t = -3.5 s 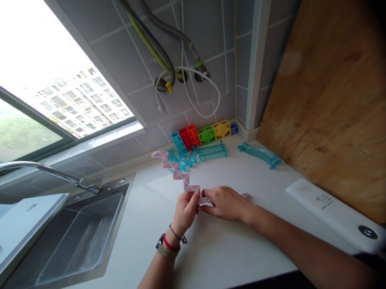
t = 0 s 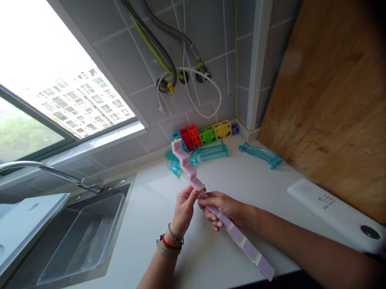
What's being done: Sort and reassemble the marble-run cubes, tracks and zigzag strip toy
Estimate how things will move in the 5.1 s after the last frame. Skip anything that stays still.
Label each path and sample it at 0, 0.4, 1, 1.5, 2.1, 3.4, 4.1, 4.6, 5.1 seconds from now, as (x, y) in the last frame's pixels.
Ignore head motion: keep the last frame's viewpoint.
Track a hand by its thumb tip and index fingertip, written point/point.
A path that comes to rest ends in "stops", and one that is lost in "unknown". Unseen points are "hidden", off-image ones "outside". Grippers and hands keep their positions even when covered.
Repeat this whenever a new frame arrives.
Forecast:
purple and white zigzag snake puzzle: (209, 205) (204, 203) (203, 201) (207, 205) (215, 203) (210, 209) (210, 216) (208, 218) (215, 218)
left hand: (198, 189)/(204, 191) (199, 188)/(197, 194) (193, 186)/(192, 194) (190, 185)/(193, 194) (192, 189)/(195, 185) (199, 193)/(205, 182) (202, 196)/(198, 187) (199, 191)/(200, 183) (185, 191)/(196, 189)
right hand: (197, 200)/(200, 208) (198, 197)/(197, 206) (199, 194)/(197, 202) (201, 199)/(200, 202) (205, 193)/(201, 206) (201, 193)/(202, 205) (203, 205)/(196, 204) (197, 200)/(196, 206) (200, 198)/(198, 210)

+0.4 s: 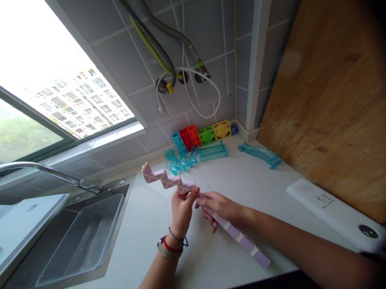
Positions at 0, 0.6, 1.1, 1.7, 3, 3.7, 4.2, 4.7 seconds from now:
purple and white zigzag snake puzzle: (204, 203) (203, 201) (207, 205) (215, 203) (209, 209) (210, 216) (207, 218) (215, 219)
left hand: (198, 188)/(196, 194) (193, 186)/(192, 195) (189, 185)/(193, 194) (191, 189)/(195, 185) (198, 193)/(204, 182) (201, 196)/(197, 187) (198, 191)/(200, 183) (184, 192)/(196, 189)
right hand: (198, 197)/(197, 206) (198, 194)/(196, 203) (200, 199)/(200, 203) (205, 193)/(201, 206) (201, 193)/(201, 205) (203, 205)/(195, 204) (197, 200)/(196, 206) (199, 198)/(197, 211)

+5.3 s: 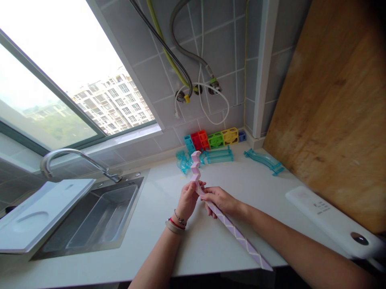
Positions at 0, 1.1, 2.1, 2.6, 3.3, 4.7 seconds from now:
purple and white zigzag snake puzzle: (217, 212) (182, 186) (176, 181) (188, 189) (211, 209) (225, 208)
left hand: (193, 182)/(202, 185) (158, 177)/(164, 175) (167, 176)/(170, 177) (175, 176)/(177, 177) (200, 188)/(201, 203) (200, 190)/(200, 180)
right hand: (201, 196)/(201, 201) (203, 202)/(202, 197) (201, 198)/(203, 196) (203, 199)/(202, 205) (204, 195)/(204, 206) (207, 189)/(207, 202)

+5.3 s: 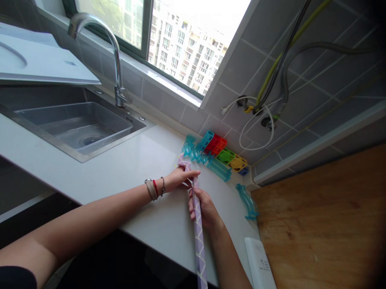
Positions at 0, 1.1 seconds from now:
left hand: (201, 173)/(194, 177) (200, 179)/(190, 187)

